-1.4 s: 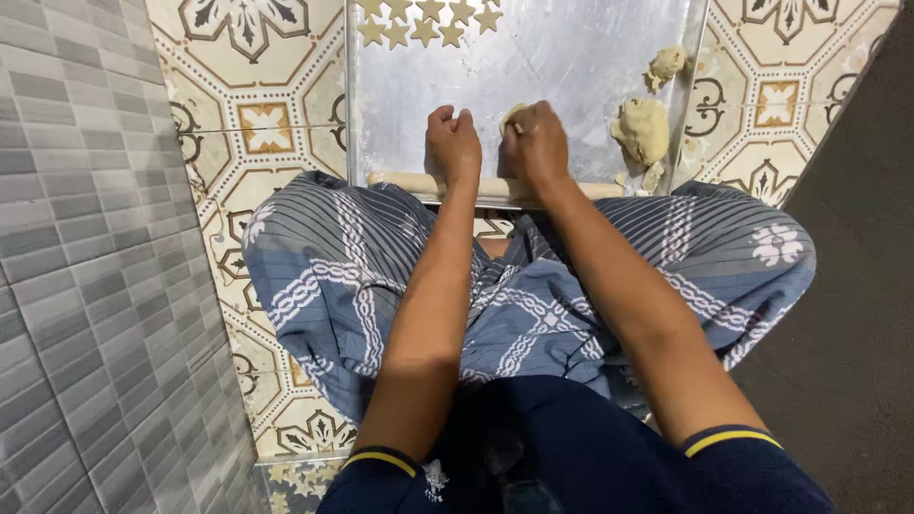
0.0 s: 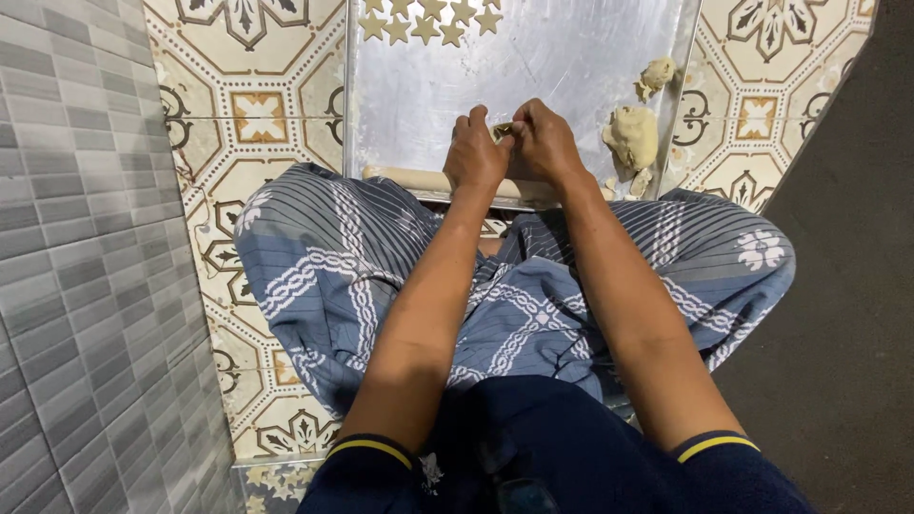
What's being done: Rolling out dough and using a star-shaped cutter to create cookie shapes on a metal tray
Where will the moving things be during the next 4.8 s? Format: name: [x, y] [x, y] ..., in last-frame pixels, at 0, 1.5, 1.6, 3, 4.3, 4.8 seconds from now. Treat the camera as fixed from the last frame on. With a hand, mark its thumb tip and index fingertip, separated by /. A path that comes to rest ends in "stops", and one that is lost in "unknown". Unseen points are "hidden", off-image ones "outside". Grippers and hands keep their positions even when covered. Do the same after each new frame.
star-shaped metal cutter: [503, 130] [506, 131] [506, 134] [510, 127] [510, 137] [522, 133]
left hand: [511, 141]/[482, 112] [471, 129]/[472, 117] [467, 127]/[466, 115] [500, 131]/[483, 119] [472, 135]/[471, 130] [487, 128]/[479, 115]
right hand: [514, 125]/[518, 123] [504, 150]/[508, 119] [494, 149]/[509, 121] [516, 124]/[519, 124] [517, 143]/[517, 123] [743, 255]/[758, 235]

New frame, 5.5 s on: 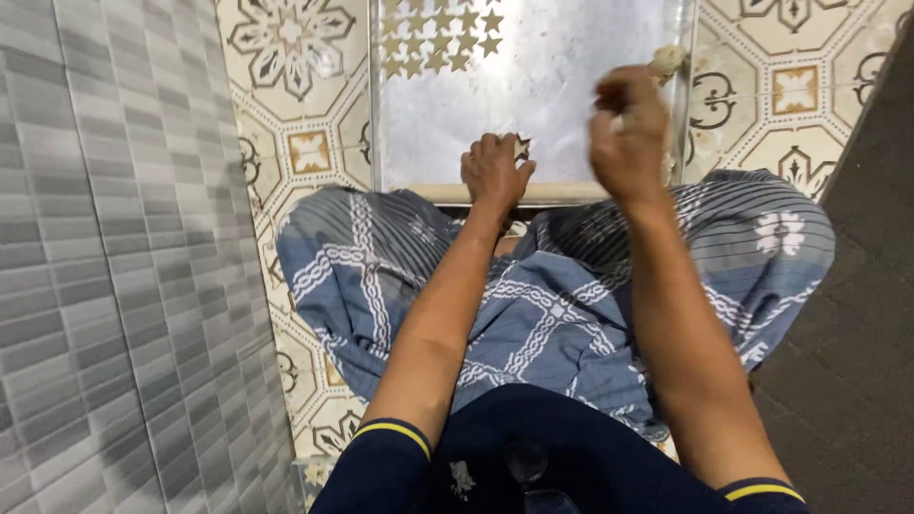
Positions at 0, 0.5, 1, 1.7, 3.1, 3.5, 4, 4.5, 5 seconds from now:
star-shaped metal cutter: [521, 147] [538, 143] [533, 155] [527, 167] [467, 144] [467, 138] [469, 133] stops
dough star: hidden hidden hidden [512, 144] [501, 142] [491, 108] [480, 76] [469, 42] [468, 41]
left hand: [531, 167]/[512, 139] [535, 167]/[532, 142] [536, 172]/[531, 152] [531, 175]/[522, 158] [479, 142]/[462, 146] [481, 138]/[463, 142] stops
right hand: [605, 109]/[597, 88] [539, 147]/[543, 125] [537, 155]/[535, 137] [549, 140]/[538, 142] [514, 155]/[519, 142] [500, 124]/[509, 111] [484, 68]/[488, 46] [481, 62]/[484, 45] [483, 58]/[485, 46]

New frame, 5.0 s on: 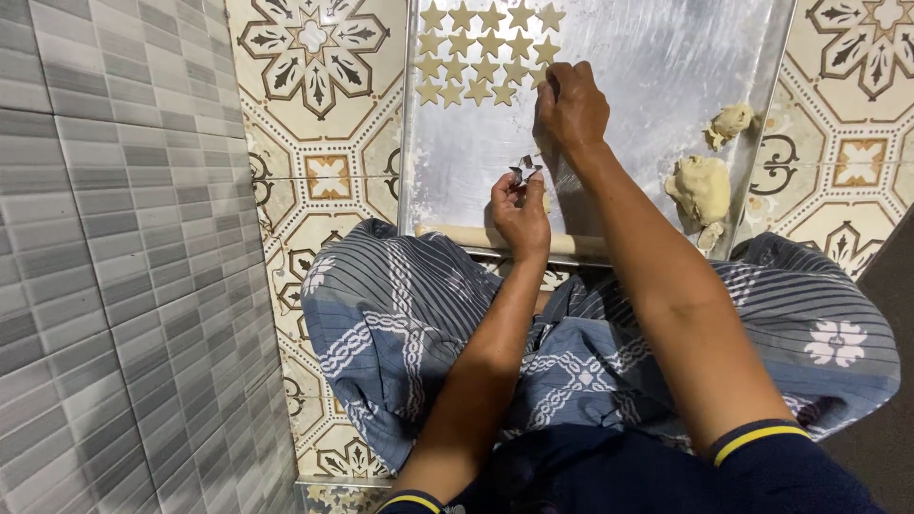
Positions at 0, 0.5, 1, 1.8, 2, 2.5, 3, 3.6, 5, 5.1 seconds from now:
dough star: [540, 76] [541, 74] [547, 146] [511, 88] [509, 88] [510, 89] [516, 85] [551, 145] [537, 88] [536, 87]
right hand: [546, 86]/[551, 71] [547, 81]/[550, 66] [552, 142]/[562, 123] [515, 100]/[522, 78] [515, 95]/[518, 74] [515, 101]/[521, 81] [522, 99]/[530, 75] [550, 167]/[555, 134] [539, 97]/[543, 81] [537, 98]/[541, 73]

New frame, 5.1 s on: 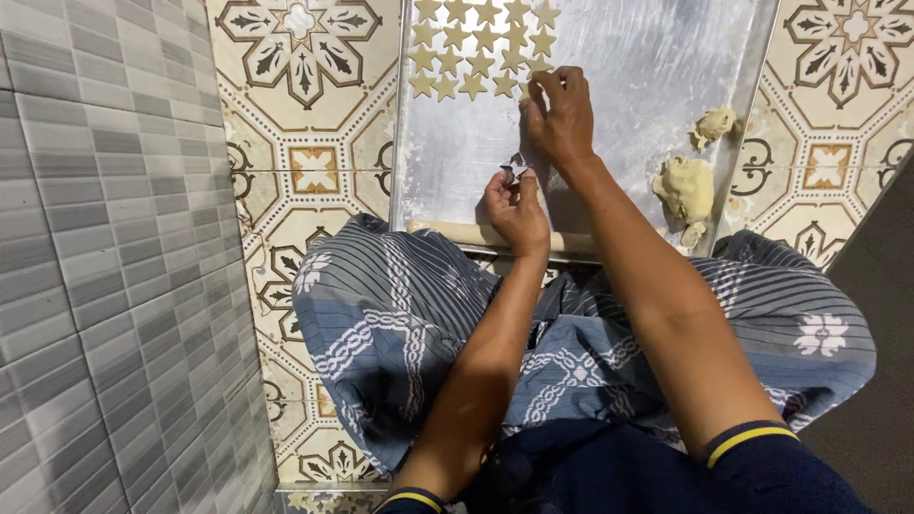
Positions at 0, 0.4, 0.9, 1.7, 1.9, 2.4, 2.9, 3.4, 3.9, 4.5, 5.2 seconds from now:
star-shaped metal cutter: [516, 167] [516, 168] [520, 167] [612, 188] [605, 210] [598, 219] [590, 228] [581, 238] stops
small piece of dough: [541, 199] [541, 199] [541, 199] [559, 203] [545, 188] [550, 228] [569, 234] [549, 226] [550, 216] [545, 217] [546, 225]
left hand: [528, 177]/[509, 171] [530, 173]/[513, 169] [531, 174]/[513, 169] [572, 214]/[554, 189] [547, 198]/[542, 181] [547, 222]/[554, 206] [566, 216]/[562, 201] [545, 215]/[540, 207] [549, 208]/[543, 199] [541, 206]/[534, 198] [546, 215]/[532, 203]
right hand: [529, 102]/[534, 77] [510, 97]/[514, 82] [540, 108]/[543, 87] [611, 199]/[620, 181] [609, 219]/[613, 201] [603, 223]/[611, 202] [572, 234]/[571, 222] [713, 160]/[716, 152] [683, 180]/[688, 173] [692, 179]/[692, 175] [608, 219]/[604, 212]

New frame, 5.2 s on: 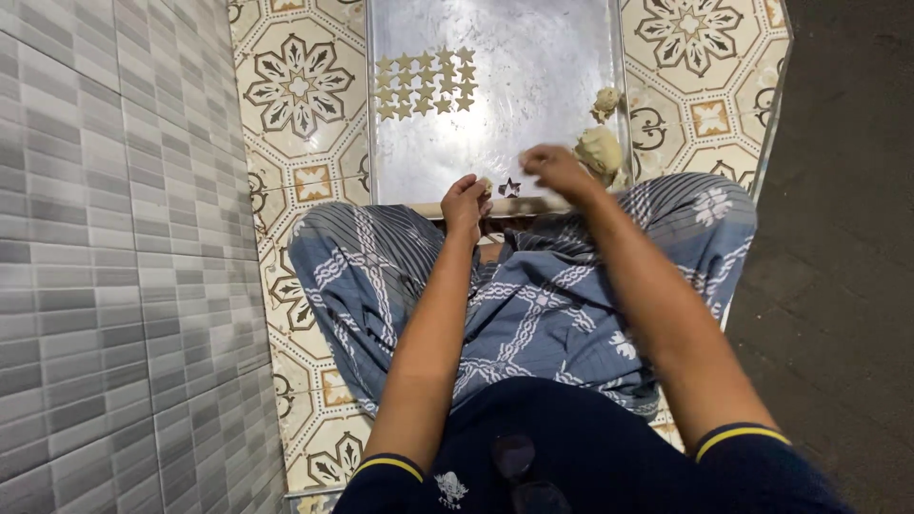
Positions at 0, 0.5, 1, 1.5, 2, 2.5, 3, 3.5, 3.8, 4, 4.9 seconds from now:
small piece of dough: [484, 187] [494, 187] [500, 180] stops
left hand: [483, 181]/[473, 177] [489, 186]/[482, 179] [494, 173]/[490, 169] [495, 175]/[492, 173] [501, 181]/[502, 172] [497, 175]/[497, 172] [502, 190]/[495, 172] [494, 175]/[493, 179] [498, 180]/[498, 179] [498, 177]/[494, 174] [499, 182]/[496, 172]
right hand: [524, 164]/[522, 163] [498, 190]/[499, 191] [508, 175]/[504, 173] [504, 182]/[504, 175] [502, 186]/[509, 171] [499, 183]/[503, 171] [496, 194]/[500, 185] [498, 185]/[500, 178] stops

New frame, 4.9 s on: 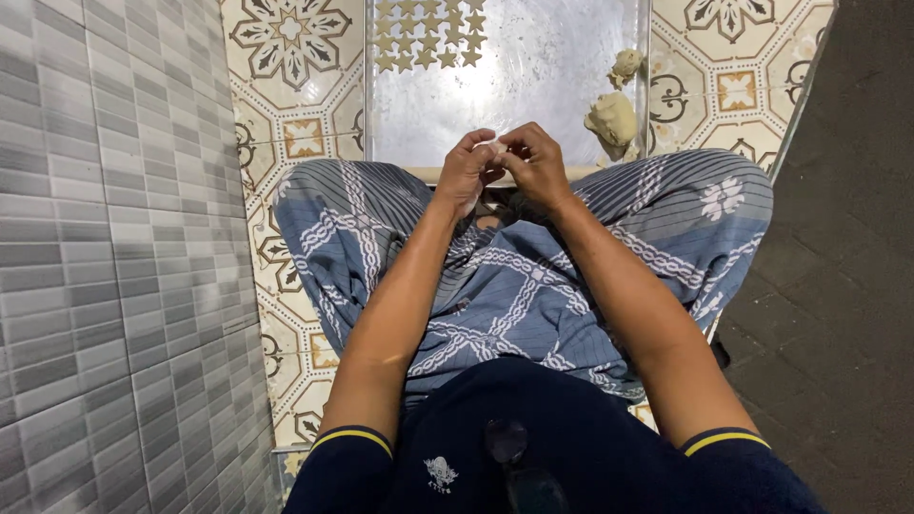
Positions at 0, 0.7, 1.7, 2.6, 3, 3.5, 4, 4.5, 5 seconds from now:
left hand: [495, 146]/[493, 135] [500, 144]/[507, 136] [501, 148]/[505, 140] [497, 150]/[502, 148] [491, 134]/[503, 152] [498, 147]/[509, 152] [490, 136]/[505, 158] [494, 147]/[504, 159] [498, 143]/[496, 134]
right hand: [492, 155]/[500, 141] [488, 154]/[494, 143] [494, 156]/[494, 145] [498, 155]/[496, 149] [497, 145]/[493, 141] [496, 149]/[499, 145] [494, 147]/[498, 141] [494, 149]/[497, 147] [503, 139]/[512, 126]

